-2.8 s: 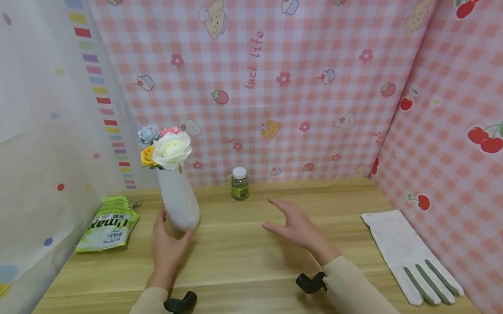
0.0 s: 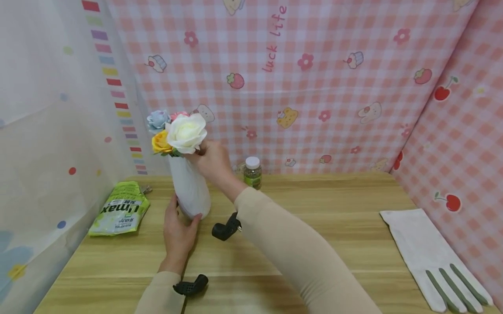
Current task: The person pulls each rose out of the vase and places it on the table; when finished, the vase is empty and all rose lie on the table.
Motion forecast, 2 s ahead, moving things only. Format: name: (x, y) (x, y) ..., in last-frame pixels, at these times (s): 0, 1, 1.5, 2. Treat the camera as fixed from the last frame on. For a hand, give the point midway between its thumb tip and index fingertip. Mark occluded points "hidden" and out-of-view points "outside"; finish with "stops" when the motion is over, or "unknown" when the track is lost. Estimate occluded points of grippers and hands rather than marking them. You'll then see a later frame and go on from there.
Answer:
white rose: (186, 133) (195, 122) (190, 121) (193, 118)
right hand: (186, 152) (187, 148) (188, 148) (188, 141)

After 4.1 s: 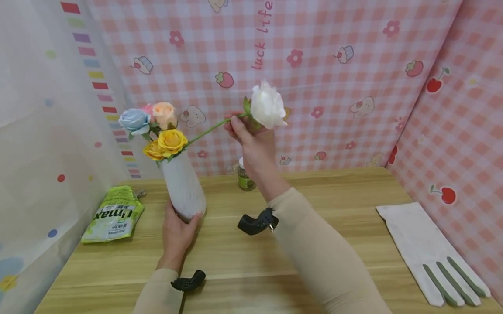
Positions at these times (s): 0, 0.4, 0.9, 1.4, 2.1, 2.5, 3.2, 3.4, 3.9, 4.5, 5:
white rose: (266, 106) (320, 111) (348, 138) (347, 161) (343, 188) (346, 191) stops
right hand: (233, 117) (281, 119) (324, 156) (339, 180) (346, 204) (346, 211) (355, 218) stops

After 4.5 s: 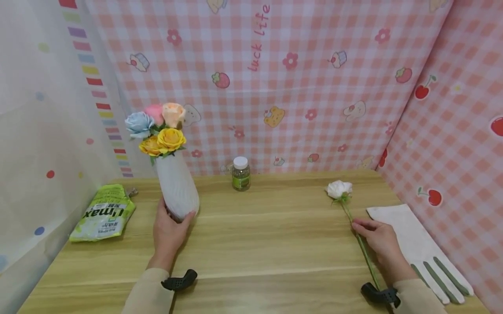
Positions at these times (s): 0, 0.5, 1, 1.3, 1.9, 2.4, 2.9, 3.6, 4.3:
yellow rose: (171, 140) (171, 140) (171, 140) (171, 140) (171, 140) (171, 140) (171, 140) (168, 139) (170, 128)
right hand: (347, 217) (346, 218) (349, 215) (344, 205) (243, 174) (186, 157) (179, 152) (172, 151) (173, 138)

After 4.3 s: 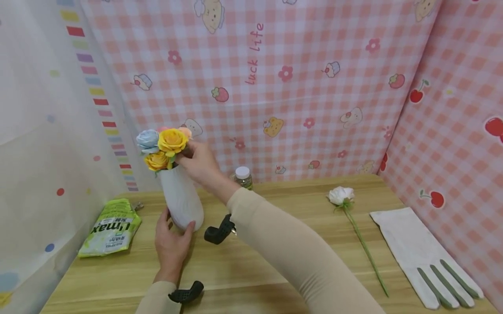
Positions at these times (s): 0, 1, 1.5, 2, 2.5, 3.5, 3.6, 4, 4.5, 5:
yellow rose: (172, 141) (170, 140) (179, 135) (168, 141) (165, 155) (179, 140) (191, 137) (258, 130) (325, 150) (324, 165)
right hand: (175, 151) (174, 152) (182, 147) (179, 163) (172, 168) (181, 150) (188, 146) (238, 135) (301, 158) (317, 179)

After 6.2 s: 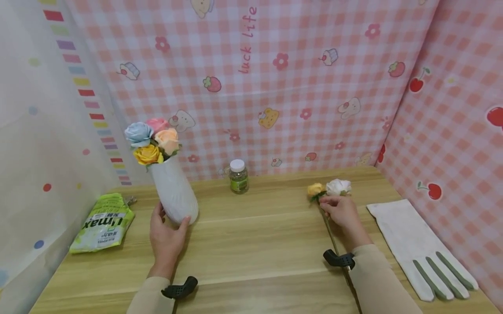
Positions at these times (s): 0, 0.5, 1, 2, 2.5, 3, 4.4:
peach rose: (167, 140) (167, 140) (167, 140) (167, 140) (167, 140) (167, 140) (157, 145)
right hand: (316, 200) (316, 203) (317, 202) (282, 167) (199, 154) (172, 150) (163, 159)

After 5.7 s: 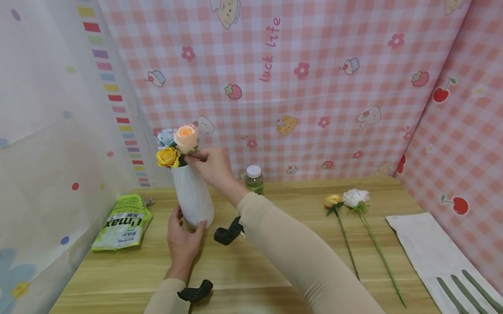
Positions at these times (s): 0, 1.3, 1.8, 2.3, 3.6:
peach rose: (186, 138) (197, 122) (262, 110) (335, 145) (313, 183)
right hand: (188, 159) (190, 143) (235, 125) (304, 160) (314, 203)

